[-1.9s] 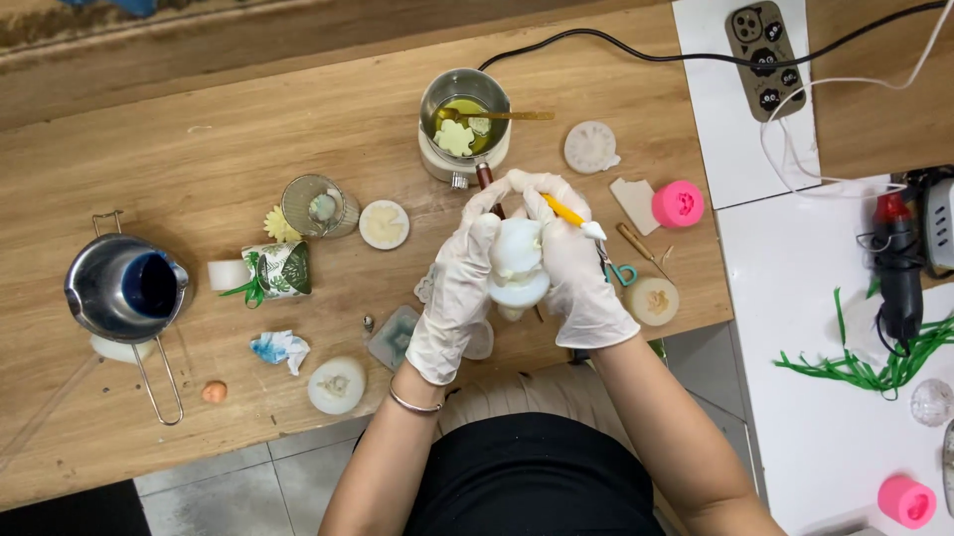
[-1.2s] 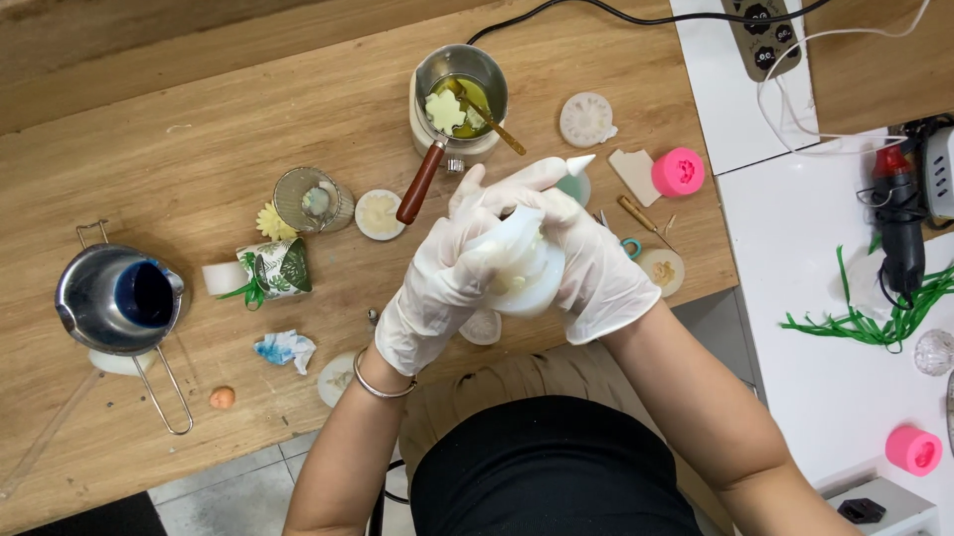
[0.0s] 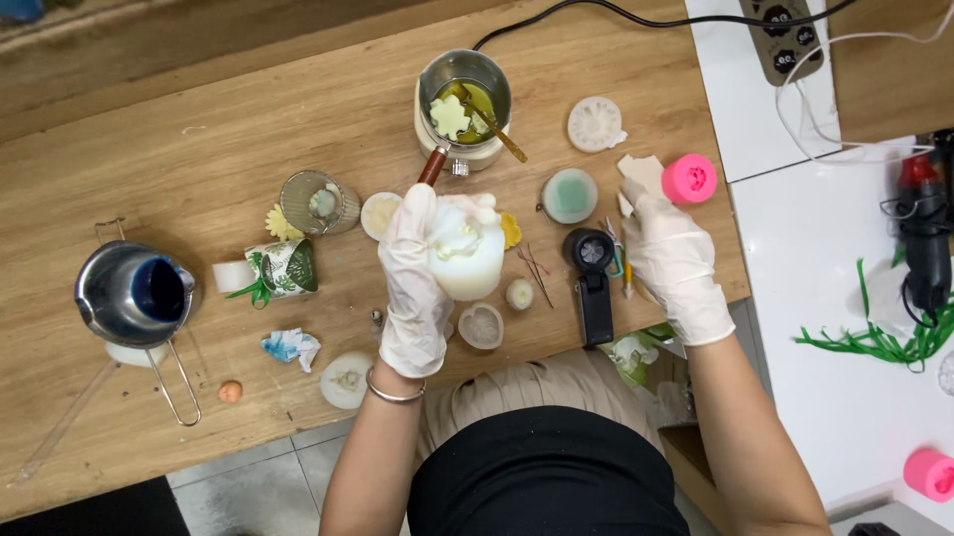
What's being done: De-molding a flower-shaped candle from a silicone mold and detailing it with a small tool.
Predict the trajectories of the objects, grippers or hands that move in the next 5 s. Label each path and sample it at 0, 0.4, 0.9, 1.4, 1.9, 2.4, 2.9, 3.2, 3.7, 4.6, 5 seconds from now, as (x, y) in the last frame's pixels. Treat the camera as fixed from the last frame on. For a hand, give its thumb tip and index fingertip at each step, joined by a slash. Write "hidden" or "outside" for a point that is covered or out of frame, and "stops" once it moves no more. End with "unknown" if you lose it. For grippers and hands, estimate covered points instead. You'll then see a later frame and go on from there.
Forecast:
white silicone candle mold: (465, 250) (439, 157) (448, 157) (392, 155) (434, 150) (418, 172) (410, 176) (433, 148) (429, 152) (412, 152) (406, 151)
left hand: (413, 189)/(467, 205) (399, 99)/(433, 101) (408, 103)/(393, 77) (361, 122)/(351, 104) (395, 103)/(394, 83) (404, 105)/(409, 90) (402, 106)/(406, 93) (409, 107)/(413, 93) (394, 106)/(393, 82) (399, 111)/(394, 86) (374, 120)/(349, 92)
right hand: (632, 222)/(627, 185) (450, 154)/(456, 134) (453, 110)/(464, 97) (471, 88)/(475, 76) (447, 115)/(452, 87) (395, 137)/(407, 116) (471, 97)/(479, 67) (440, 121)/(439, 112) (443, 113)/(454, 90) (410, 125)/(418, 106) (489, 69)/(501, 48)

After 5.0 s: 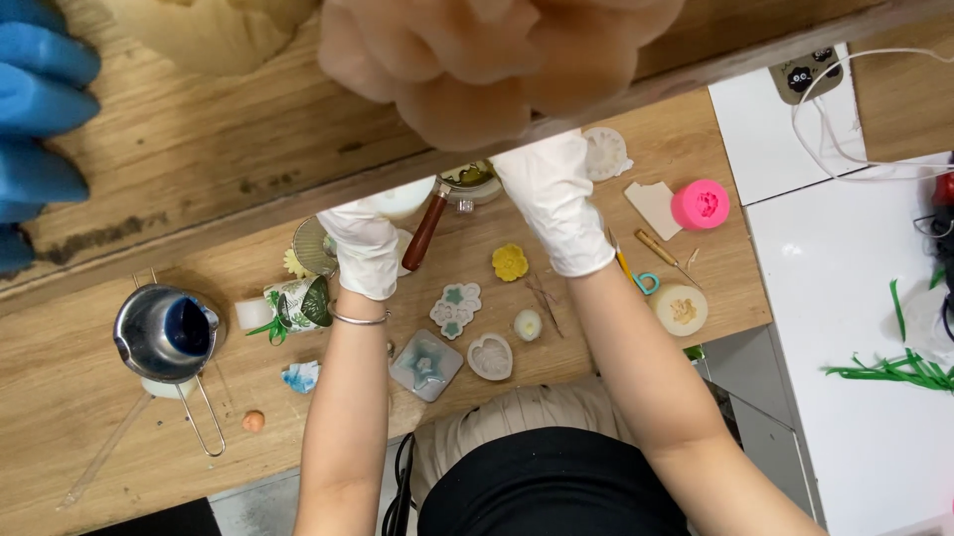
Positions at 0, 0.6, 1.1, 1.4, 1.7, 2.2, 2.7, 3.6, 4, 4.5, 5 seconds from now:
white silicone candle mold: (400, 197) (452, 192) (467, 175) (461, 172) (468, 190) (469, 183) (473, 186) hidden hidden hidden hidden
left hand: (367, 169)/(343, 143) (437, 157)/(418, 124) (448, 165)/(443, 170) (417, 156)/(442, 149) (399, 162)/(434, 148) (418, 180)/(420, 200) (439, 156)/(429, 152) (449, 190)/(438, 173) (448, 197)/(439, 177) (409, 260)/(402, 239) (450, 187)/(445, 163)
right hand: (474, 119)/(488, 97) (452, 153)/(468, 120) (475, 160)/(493, 133) (484, 146)/(494, 135) (493, 141)/(475, 140) (488, 160)/(481, 145) (496, 140)/(491, 121) (457, 175)/(458, 153) (484, 152)/(482, 129) (469, 160)/(471, 139) (479, 164)/(477, 146)

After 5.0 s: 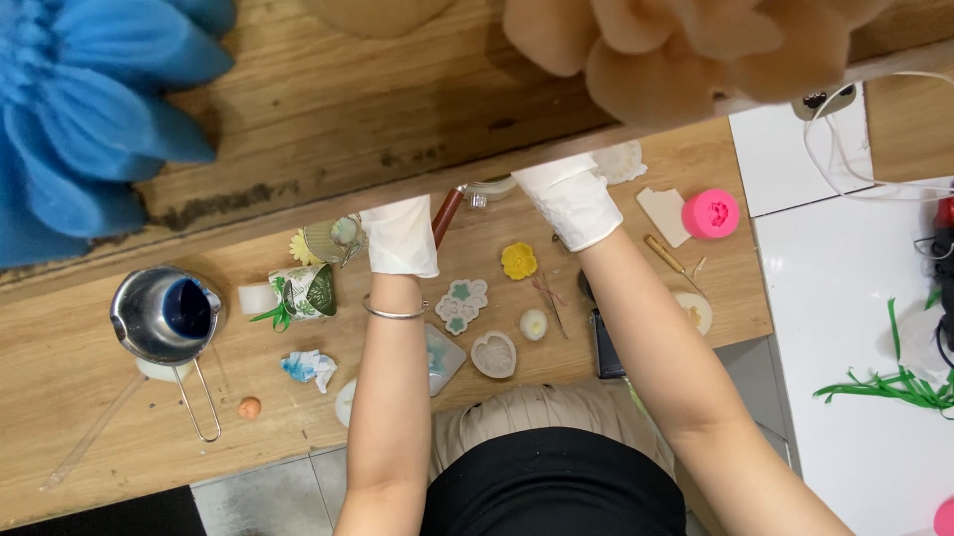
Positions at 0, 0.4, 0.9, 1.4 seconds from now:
left hand: (451, 180)/(448, 155) (448, 170)/(450, 141) (491, 159)/(438, 120) (482, 176)/(452, 131)
right hand: (482, 159)/(481, 140) (484, 143)/(481, 127) (506, 137)/(510, 107) (487, 156)/(482, 131)

